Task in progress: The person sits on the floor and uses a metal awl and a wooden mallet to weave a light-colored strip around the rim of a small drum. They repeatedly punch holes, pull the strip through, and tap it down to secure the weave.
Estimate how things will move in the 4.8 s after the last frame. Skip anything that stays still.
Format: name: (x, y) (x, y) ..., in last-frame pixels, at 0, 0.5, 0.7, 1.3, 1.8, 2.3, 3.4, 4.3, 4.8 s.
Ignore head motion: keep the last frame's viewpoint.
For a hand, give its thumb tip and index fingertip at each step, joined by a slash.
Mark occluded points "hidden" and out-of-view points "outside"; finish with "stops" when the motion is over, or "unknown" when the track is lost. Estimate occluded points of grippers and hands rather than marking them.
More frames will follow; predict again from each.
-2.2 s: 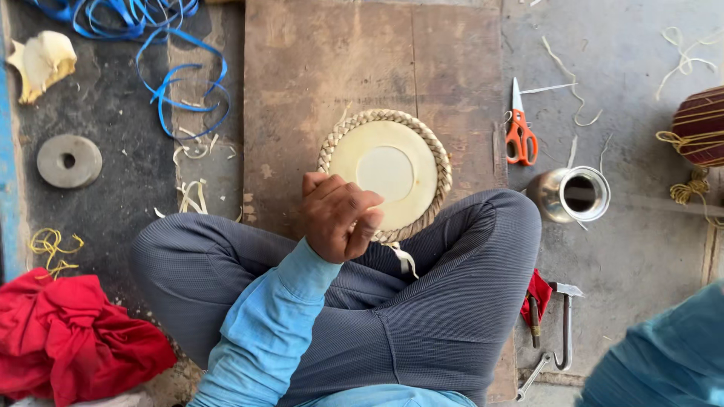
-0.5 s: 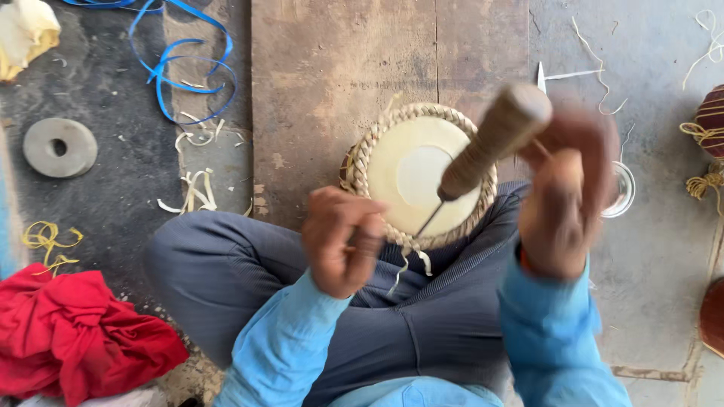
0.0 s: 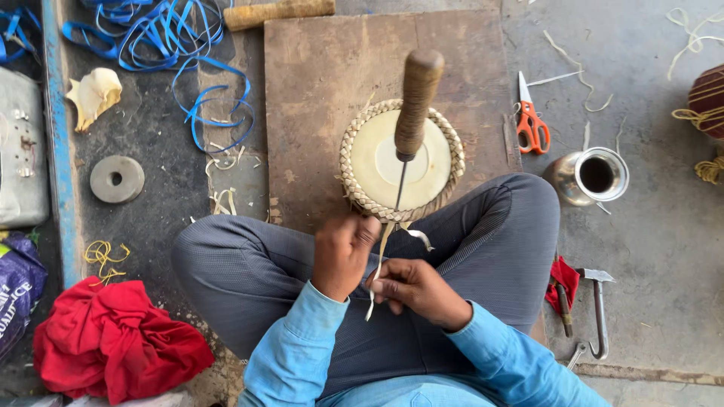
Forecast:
wooden-handled metal awl: (408, 136) (408, 136) (408, 136) (408, 136) (408, 136) (408, 136) (462, 63) (418, 349) (418, 349)
light-colored rawhide strip: (377, 271) (385, 255) (381, 256) (379, 241) (380, 237) (384, 239) hidden (441, 199) (443, 220)
left hand: (375, 221)/(371, 226) (379, 239)/(386, 232) (395, 248)/(396, 238) (378, 230)/(376, 224) (389, 228)/(387, 224) (393, 234)/(390, 223) (383, 218)/(412, 211) (394, 227)/(394, 199) (396, 217)/(386, 206)
right hand: (376, 286)/(371, 289) (404, 274)/(397, 270) (406, 271)/(404, 257) (406, 261)/(411, 250) (403, 254)/(404, 229) (405, 229)/(403, 234) (521, 19)/outside (404, 215)/(409, 207) (391, 206)/(397, 200)

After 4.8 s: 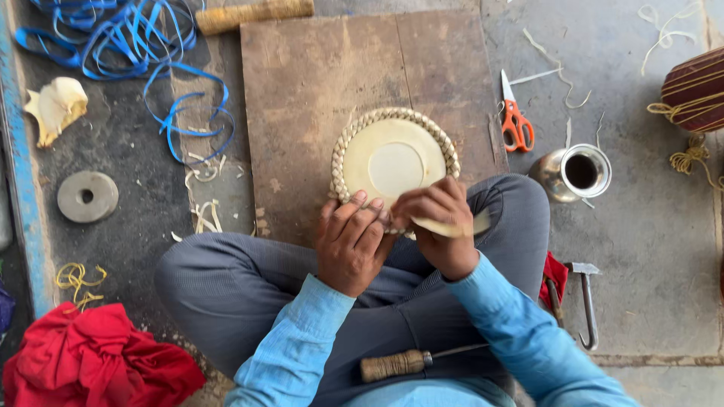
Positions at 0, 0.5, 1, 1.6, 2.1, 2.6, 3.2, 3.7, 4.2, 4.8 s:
wooden-handled metal awl: (423, 360) (423, 360) (670, 289) (648, 170) (648, 124) (525, 136) hidden hidden (395, 168) (395, 168)
small drum with cream head and braided rim: (395, 171) (396, 163) (391, 165) (395, 166) (370, 187) (391, 175) (395, 171) (400, 183) stops
light-colored rawhide strip: (443, 228) (445, 209) (446, 223) (439, 209) (429, 199) (418, 188) (406, 180) (417, 186) (428, 192) (428, 192)
light-colored rawhide strip: (423, 241) (423, 241) (423, 241) (423, 241) (423, 241) (423, 241) (423, 241) (423, 241) (423, 241) (392, 281)
left hand: (394, 224)/(384, 214) (393, 229)/(383, 212) (401, 218)/(396, 209) (398, 215)/(396, 206) (380, 219)/(376, 211) (404, 204)/(397, 200) (402, 199)/(398, 195) (405, 204)/(399, 200) (362, 239)/(360, 243) (385, 267)/(392, 258)
right hand: (389, 215)/(396, 209) (418, 332)/(406, 318) (603, 272)/(598, 232) (630, 171)/(666, 160) outside (671, 106)/(606, 104) (428, 82)/(407, 104) (443, 127)/(420, 177) (465, 224)/(454, 233) (408, 293)/(412, 287)

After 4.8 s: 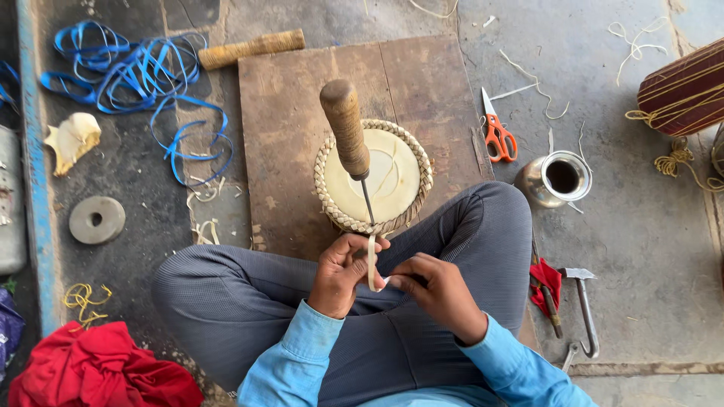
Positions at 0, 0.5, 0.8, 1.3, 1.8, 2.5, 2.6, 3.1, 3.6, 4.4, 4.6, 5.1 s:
wooden-handled metal awl: (355, 156) (355, 156) (355, 156) (362, 129) (360, 130) (365, 131) (366, 133) (390, 254) (409, 348) stops
light-colored rawhide strip: (372, 266) (368, 263) (359, 255) (361, 250) (361, 249) (361, 244) (359, 243) (359, 243) (359, 243) (422, 231) (412, 236) (383, 196)
left hand: (367, 255)/(373, 248) (393, 269)/(392, 249) (367, 247)/(368, 243) (361, 238)/(356, 238) (364, 238)/(359, 239) (378, 234)/(358, 223) (372, 232)/(379, 216) (377, 232)/(390, 224) (382, 231)/(376, 217) (385, 231)/(367, 216) (381, 232)/(367, 217) (394, 241)/(371, 216)
right hand: (392, 282)/(395, 276) (397, 261)/(407, 262) (399, 190)/(414, 190) (340, 79)/(342, 44) (337, 84)/(342, 50) (355, 85)/(347, 46) (356, 91)/(358, 45) (445, 142)/(427, 62) (397, 238)/(398, 220) (377, 228)/(373, 207) (368, 210)/(376, 200) (493, 128)/(484, 144)

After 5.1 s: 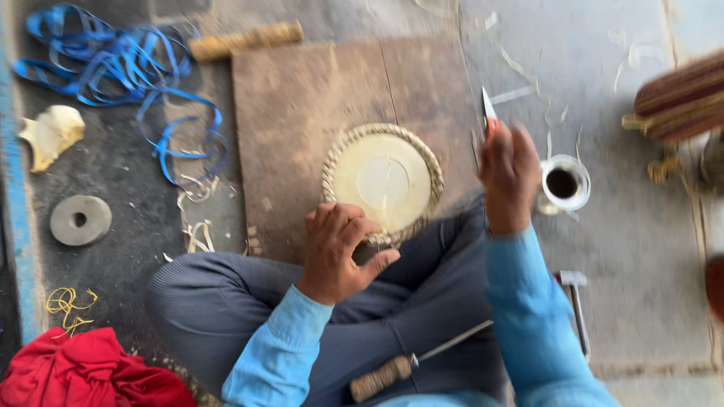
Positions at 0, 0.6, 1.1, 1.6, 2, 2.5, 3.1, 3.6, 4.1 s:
wooden-handled metal awl: (414, 361) (425, 341) (532, 182) (456, 121) (418, 188) (558, 313) (535, 317) (472, 321) (421, 305)
small drum with cream head and braided rim: (382, 183) (380, 181) (372, 168) (372, 159) (374, 169) (366, 176) (369, 169) (372, 169) (367, 169)
light-colored rawhide strip: (402, 173) (402, 173) (411, 180) (413, 177) (402, 171) (387, 162) stops
light-colored rawhide strip: (385, 201) (406, 165) (410, 159) (403, 147) (358, 168) stops
left hand: (396, 249)/(372, 223) (397, 210)/(381, 207) (392, 188)/(381, 185) (393, 185)/(385, 175) (387, 183)/(374, 174) (381, 182)/(372, 175) (376, 177)/(372, 172) (380, 179)/(371, 172) (379, 173)/(361, 172)
right hand: (502, 128)/(492, 145) (416, 363)/(396, 338) (639, 173)/(559, 156) (445, 148)/(409, 143) (438, 246)/(426, 207) (608, 360)/(567, 297) (574, 357)/(547, 306) (484, 363)/(483, 320) (442, 325)/(415, 296)

